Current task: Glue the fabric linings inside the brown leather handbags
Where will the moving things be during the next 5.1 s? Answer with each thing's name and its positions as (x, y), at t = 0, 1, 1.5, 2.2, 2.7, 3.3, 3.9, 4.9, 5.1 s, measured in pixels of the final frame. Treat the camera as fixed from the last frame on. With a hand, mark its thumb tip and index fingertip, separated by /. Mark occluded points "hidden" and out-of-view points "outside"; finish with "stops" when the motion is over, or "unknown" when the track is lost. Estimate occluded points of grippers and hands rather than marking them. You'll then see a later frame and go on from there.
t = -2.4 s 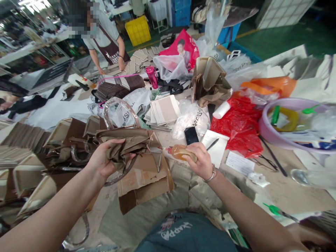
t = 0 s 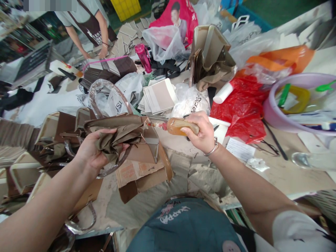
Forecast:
amber glue squeeze bottle: (177, 127) (176, 127) (177, 138) (177, 138) (177, 137) (178, 141) (177, 140) (177, 135) (177, 141)
right hand: (182, 130)/(185, 124) (181, 130)/(183, 124) (179, 139)/(180, 134) (179, 139)/(181, 134) (179, 137)/(181, 134) (180, 140)/(181, 136) (179, 139)/(181, 136) (181, 137)/(183, 133) (180, 140)/(182, 136)

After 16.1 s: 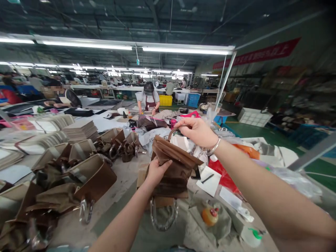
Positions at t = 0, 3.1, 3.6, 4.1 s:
brown leather handbag with fabric lining: (172, 170) (162, 174) (161, 175) (161, 172)
left hand: (170, 160)/(168, 160) (167, 188)/(171, 186) (168, 188)/(174, 191) unknown
right hand: (182, 129)/(175, 129) (173, 191)/(173, 187) (170, 191)/(171, 191) (177, 186)/(178, 183)

